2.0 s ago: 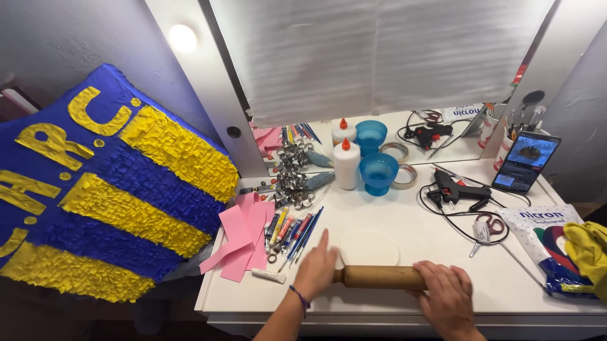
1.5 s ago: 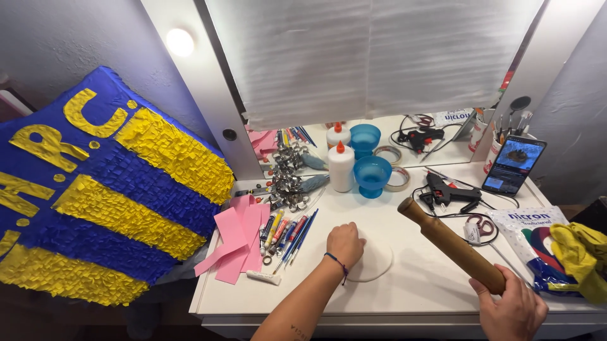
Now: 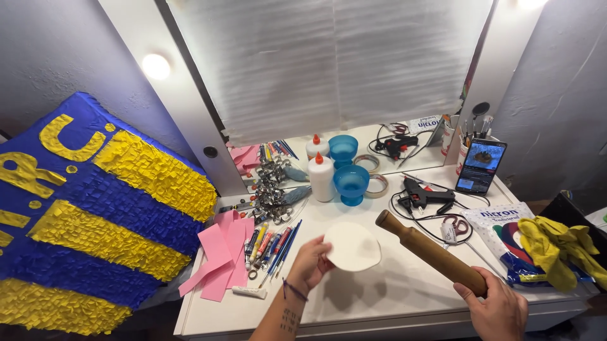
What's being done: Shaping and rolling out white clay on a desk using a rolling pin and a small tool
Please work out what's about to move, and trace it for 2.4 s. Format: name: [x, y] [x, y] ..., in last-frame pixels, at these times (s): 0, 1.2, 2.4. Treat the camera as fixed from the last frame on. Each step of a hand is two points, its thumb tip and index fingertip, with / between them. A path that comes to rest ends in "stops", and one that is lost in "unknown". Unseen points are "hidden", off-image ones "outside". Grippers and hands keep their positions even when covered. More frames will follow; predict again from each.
wooden rolling pin: [439, 258] [384, 261] [360, 274]
flat white clay disc: [352, 246] [359, 285] [359, 285]
left hand: [330, 245]/[324, 238] [305, 254]/[294, 239] [315, 263]/[304, 238]
right hand: [457, 283]/[475, 268] [406, 274]/[409, 248] [372, 276]/[380, 241]

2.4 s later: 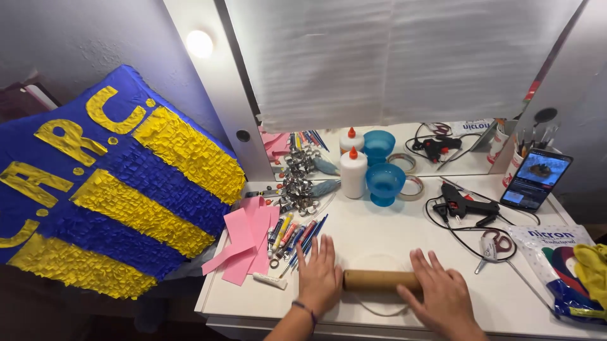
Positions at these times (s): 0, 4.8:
wooden rolling pin: [387, 281] [389, 294]
left hand: [341, 263]/[331, 235] [332, 286]/[329, 276]
right hand: [399, 285]/[412, 250] [595, 59]/outside

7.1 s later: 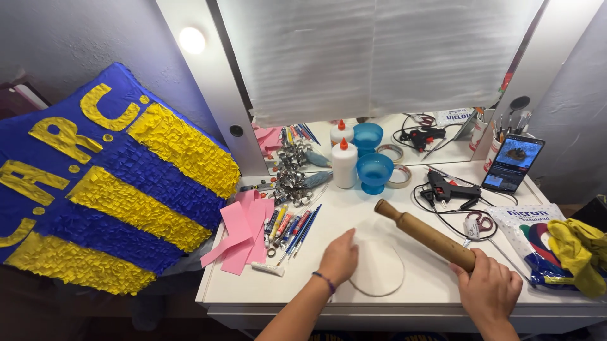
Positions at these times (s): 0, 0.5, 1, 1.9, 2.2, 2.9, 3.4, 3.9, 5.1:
wooden rolling pin: [436, 242] [437, 241] [438, 245] [430, 252] [415, 250] [380, 238] [380, 264] [378, 231] [427, 242]
flat white clay disc: [377, 267] [375, 266] [378, 267] [375, 259] stops
left hand: [356, 245]/[353, 229] [370, 251]/[364, 240] [367, 244]/[374, 229] [368, 261]/[368, 239] [353, 243]/[334, 216] [338, 213]/[328, 189] [347, 248]/[337, 223] [338, 194]/[333, 173] [356, 241]/[355, 226]
right hand: [451, 266]/[474, 251] [448, 263]/[473, 250] [425, 269]/[449, 240] [419, 259]/[436, 235] [413, 265]/[420, 239] [387, 205]/[399, 194] [398, 266]/[403, 236] [392, 198]/[407, 186] [440, 265]/[462, 249]

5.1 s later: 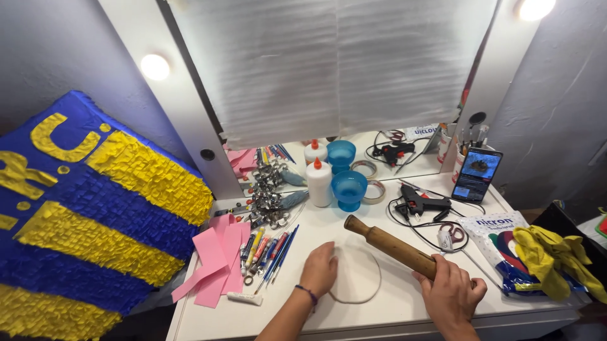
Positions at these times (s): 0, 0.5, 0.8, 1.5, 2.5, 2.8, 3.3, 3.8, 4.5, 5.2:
flat white clay disc: [356, 273] [355, 274] [354, 275] [342, 279] [341, 278] [341, 279] [340, 280] [341, 274] [334, 270] [334, 270]
thin metal sculpting tool: [479, 268] [479, 268] [479, 268] [479, 268] [479, 268] [477, 266] [475, 263] [469, 258] [356, 247] [339, 245]
left hand: [335, 257]/[333, 242] [347, 254]/[337, 241] [347, 255]/[346, 248] [324, 265]/[326, 255] [325, 267]/[314, 251] [326, 265]/[310, 250] [325, 272]/[310, 260] [329, 264]/[320, 250] [339, 273]/[311, 247] [347, 281]/[310, 248]
right hand: [417, 275]/[435, 257] [413, 273]/[433, 258] [414, 273]/[434, 258] [377, 274]/[372, 267] [416, 258]/[423, 272] [476, 252]/[465, 236] [484, 272]/[485, 273] [481, 270]/[481, 273] [365, 251]/[360, 244] [347, 246]/[345, 243]

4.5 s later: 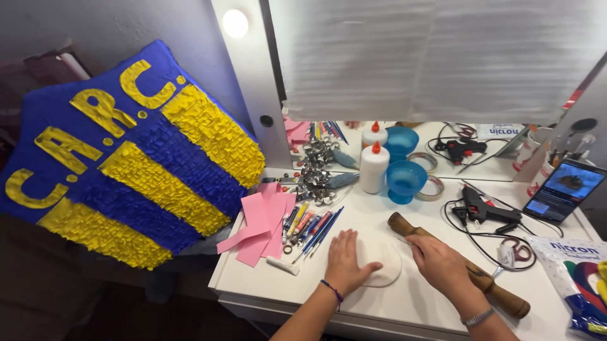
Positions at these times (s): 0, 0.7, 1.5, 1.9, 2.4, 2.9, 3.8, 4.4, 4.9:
thin metal sculpting tool: [406, 242] [387, 236] [379, 234] [373, 228] [369, 232] [372, 229] [378, 231] [383, 237] [388, 237]
left hand: [381, 263]/[355, 231] [388, 273]/[354, 232] [343, 255]/[334, 229] [352, 255]/[348, 234] [354, 257]/[341, 232] [357, 257]/[345, 233] [393, 272]/[363, 238] stops
right hand: [413, 247]/[408, 239] [393, 239]/[391, 235] [384, 237]/[381, 235] [382, 228]/[377, 231] [378, 232]/[373, 233] [380, 229]/[377, 229] [387, 232]/[381, 233] [397, 236]/[395, 245] [404, 235]/[403, 244]

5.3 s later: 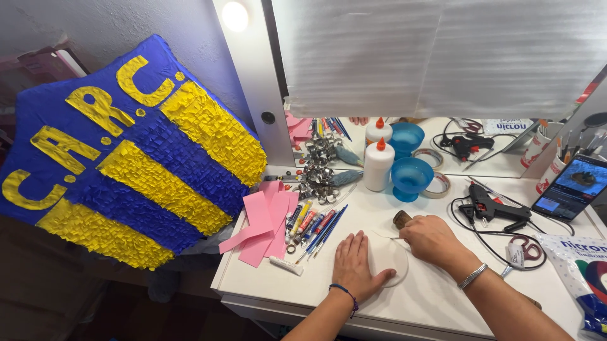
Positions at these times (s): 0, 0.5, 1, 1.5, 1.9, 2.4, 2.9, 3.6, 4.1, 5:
flat white clay disc: [382, 258] [382, 258] [382, 258] [382, 258] [382, 258] [382, 258] [383, 259] [396, 273] [399, 275] [395, 272]
thin metal sculpting tool: [396, 239] [405, 244] [409, 252] [411, 258] [429, 259] [458, 264] [419, 256] [436, 232] [438, 235] [422, 228]
small strip of white clay: hidden hidden hidden hidden hidden [398, 242] [373, 205] [324, 190] hidden hidden
left hand: [394, 271]/[365, 236] [395, 271]/[365, 236] [394, 272]/[364, 237] [395, 272]/[365, 237] [376, 237]/[378, 223] [397, 246]/[396, 241] [377, 204]/[377, 205] [330, 191]/[333, 194] [388, 238]/[391, 223] [386, 243]/[390, 228]
right hand: [413, 237]/[413, 247] [424, 245]/[422, 254] [432, 256]/[428, 264] [432, 263]/[429, 271] [444, 260]/[441, 264] [461, 261]/[460, 264] [399, 268]/[415, 262] [414, 264]/[434, 259] [416, 266]/[436, 259] [418, 242]/[419, 253]

